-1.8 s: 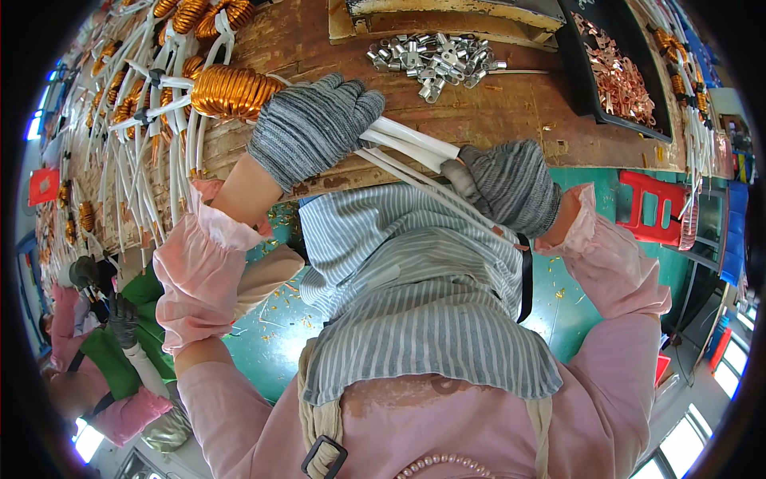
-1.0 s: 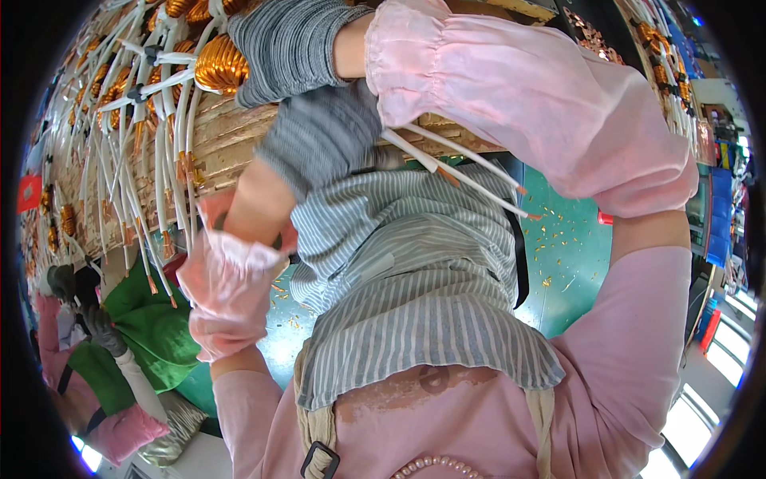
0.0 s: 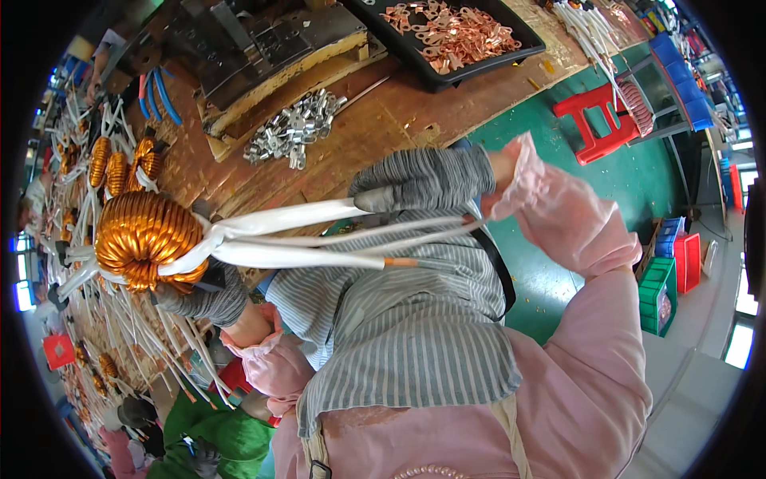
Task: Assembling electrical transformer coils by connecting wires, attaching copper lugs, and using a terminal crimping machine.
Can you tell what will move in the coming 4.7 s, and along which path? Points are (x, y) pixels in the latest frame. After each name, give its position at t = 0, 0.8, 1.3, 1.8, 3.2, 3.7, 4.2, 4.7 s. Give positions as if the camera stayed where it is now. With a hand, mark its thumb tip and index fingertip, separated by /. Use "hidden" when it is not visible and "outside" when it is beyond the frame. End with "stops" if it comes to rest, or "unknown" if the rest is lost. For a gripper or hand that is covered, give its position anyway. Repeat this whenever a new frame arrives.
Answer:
copper toroidal coil with white leads: (151, 242) (111, 210) (105, 206) (104, 213) (113, 212) (115, 209) (115, 213) (117, 201)
copper ring lug: hidden hidden hidden hidden hidden (347, 45) (267, 87) (269, 70)
left hand: (154, 286)/(146, 238) (123, 261)/(124, 213) (121, 260)/(124, 212) (115, 256)/(115, 210) (124, 257)/(122, 197) (121, 261)/(117, 204) (124, 259)/(122, 209) (120, 252)/(121, 194)
right hand: (370, 203)/(361, 209) (440, 48)/(437, 38) (442, 29)/(443, 18) (463, 16)/(466, 13) (452, 29)/(453, 22) (367, 32)/(368, 26) (286, 72)/(292, 71) (290, 52)/(283, 54)

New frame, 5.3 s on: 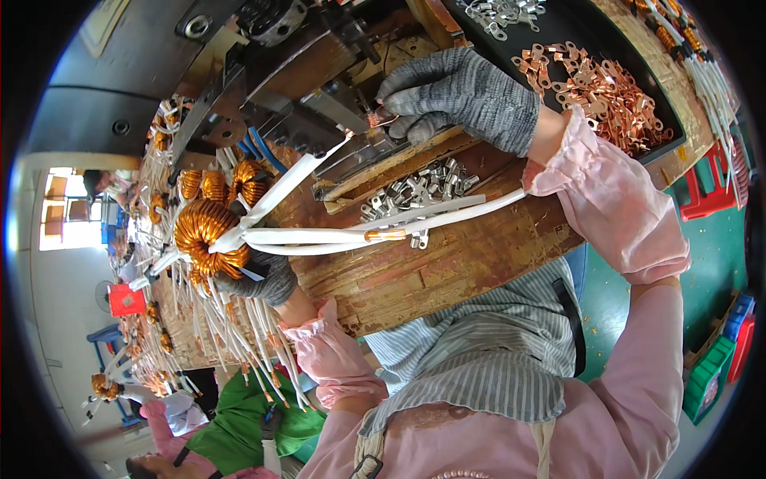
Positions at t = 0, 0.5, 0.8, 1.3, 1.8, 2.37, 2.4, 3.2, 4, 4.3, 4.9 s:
copper ring lug: hidden hidden hidden hidden hidden hidden hidden hidden hidden (509, 141) (410, 175)
left hand: (215, 280)/(219, 228) (214, 279)/(216, 232) (214, 282)/(222, 231) (214, 280)/(220, 230) (207, 298)/(200, 231) (222, 296)/(227, 218) (221, 295)/(225, 216) (230, 269)/(231, 206) (218, 280)/(220, 215) (227, 269)/(228, 210) (224, 263)/(223, 206)
right hand: (396, 103)/(383, 97) (397, 93)/(387, 89) (405, 69)/(402, 64) outside (383, 312)/(369, 261) (417, 217)/(428, 212) (417, 205)/(432, 205) (454, 168)/(437, 179) (595, 81)/(591, 67) (519, 139)/(502, 124) (436, 169)/(419, 151)

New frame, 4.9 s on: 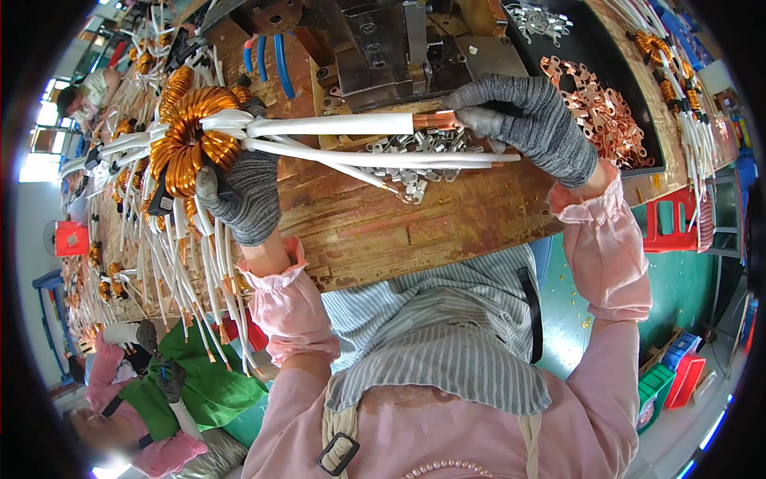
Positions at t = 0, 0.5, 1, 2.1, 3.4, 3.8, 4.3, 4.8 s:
copper toroidal coil with white leads: (197, 138) (186, 131) (177, 128) (179, 126) (104, 266) hidden hidden (299, 258)
copper ring lug: (442, 120) (433, 81) (431, 62) (410, 63) hidden hidden hidden hidden
left hand: (201, 178)/(211, 119) (195, 153)/(206, 113) (184, 140)/(203, 104) (181, 138)/(200, 105) (147, 349)/(133, 211) unknown
right hand: (472, 119)/(454, 102) (466, 72)/(447, 62) (455, 55)/(438, 49) (515, 1)/(503, 3) (455, 307)/(450, 260) outside unknown

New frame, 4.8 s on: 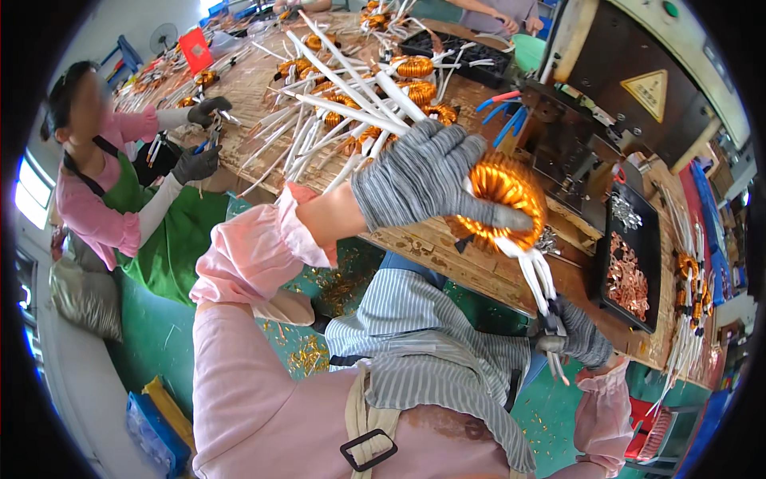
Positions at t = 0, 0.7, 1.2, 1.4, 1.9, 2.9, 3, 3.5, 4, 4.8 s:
copper toroidal coil with white leads: (497, 201) (426, 124) (411, 129) (416, 134) (415, 134) (413, 142) (412, 142) (407, 141) (416, 138) (429, 138)
left hand: (474, 188)/(531, 224) (400, 124)/(424, 112) (493, 211)/(504, 193) (498, 223)/(503, 203) (493, 228)/(500, 208) (513, 244)/(528, 226) (516, 244)/(528, 229) (504, 247)/(512, 233) (514, 247)/(520, 235) (506, 256)/(522, 238)
right hand: (541, 348)/(535, 304) (505, 195)/(496, 205) (505, 218)/(504, 208) (508, 231)/(518, 219) (514, 234)/(502, 264) (525, 251)/(529, 257) (524, 246)/(526, 256) (623, 263)/(618, 272) (609, 274)/(615, 271) (549, 259)/(550, 246)

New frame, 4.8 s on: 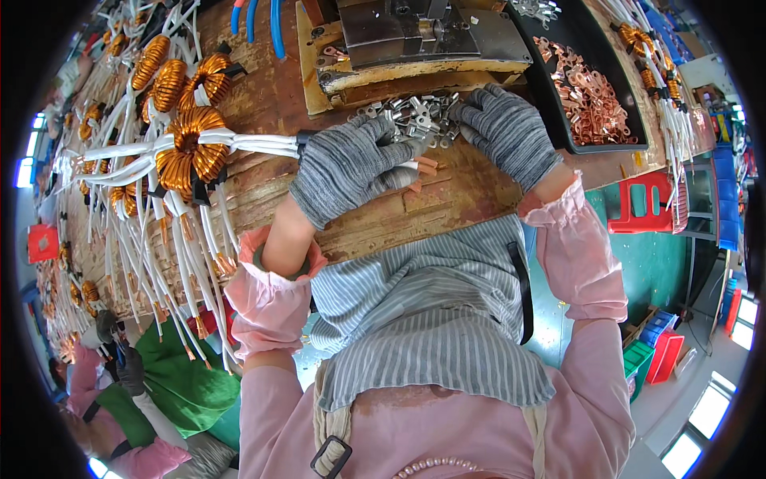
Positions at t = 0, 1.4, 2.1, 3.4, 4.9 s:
silver ring lug: hidden (441, 139) (430, 140) (432, 78) (434, 53)
left hand: (408, 181)/(413, 141) (425, 146)/(428, 128) (412, 149)/(427, 117) (343, 104)/(340, 90) (307, 113)/(290, 81)
right hand: (470, 129)/(461, 111) (466, 145)/(455, 142) (459, 142)/(444, 138) (452, 77)/(451, 87) (464, 49)/(453, 63)

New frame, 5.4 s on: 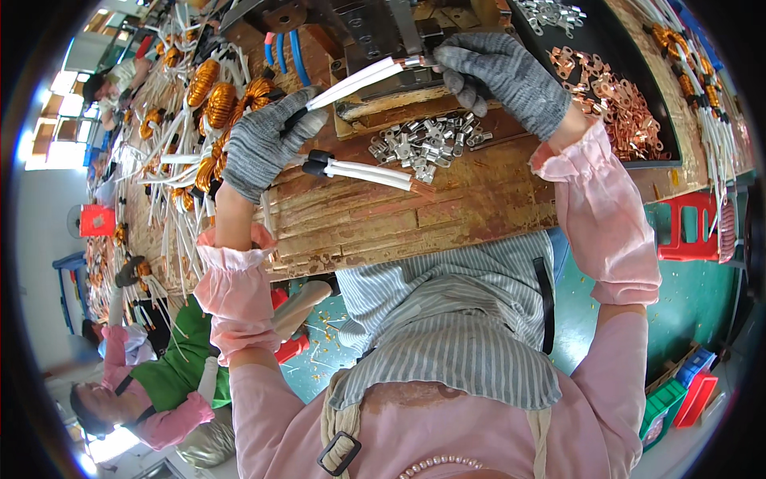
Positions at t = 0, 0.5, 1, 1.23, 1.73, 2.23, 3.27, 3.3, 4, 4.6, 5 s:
copper toroidal coil with white leads: (225, 150) (219, 153) (217, 154) (215, 153) (215, 159) (217, 193) (240, 195) (239, 195) (241, 197) (234, 196) (230, 197)
silver ring lug: (420, 62) (435, 47) (428, 52) (425, 54) (420, 58) (406, 121) (438, 210) stops
left hand: (320, 121)/(310, 92) (308, 111)/(304, 88) (307, 109)/(304, 85) (310, 109)/(305, 85) (309, 121)/(299, 97) (303, 182)/(301, 149) (379, 179)/(388, 148) (381, 179)/(391, 148) (398, 152)/(415, 138) (409, 158)/(419, 135) (415, 168)/(419, 136)
right hand: (441, 51)/(437, 65) (427, 35)/(429, 57) (438, 30)/(444, 29) (496, 19)/(491, 27) (512, 106)/(493, 107) (396, 191)/(405, 212) (419, 176)/(417, 165) (418, 174)/(419, 165) (457, 157)/(443, 142) (451, 151)/(441, 135) (449, 152)/(440, 135)

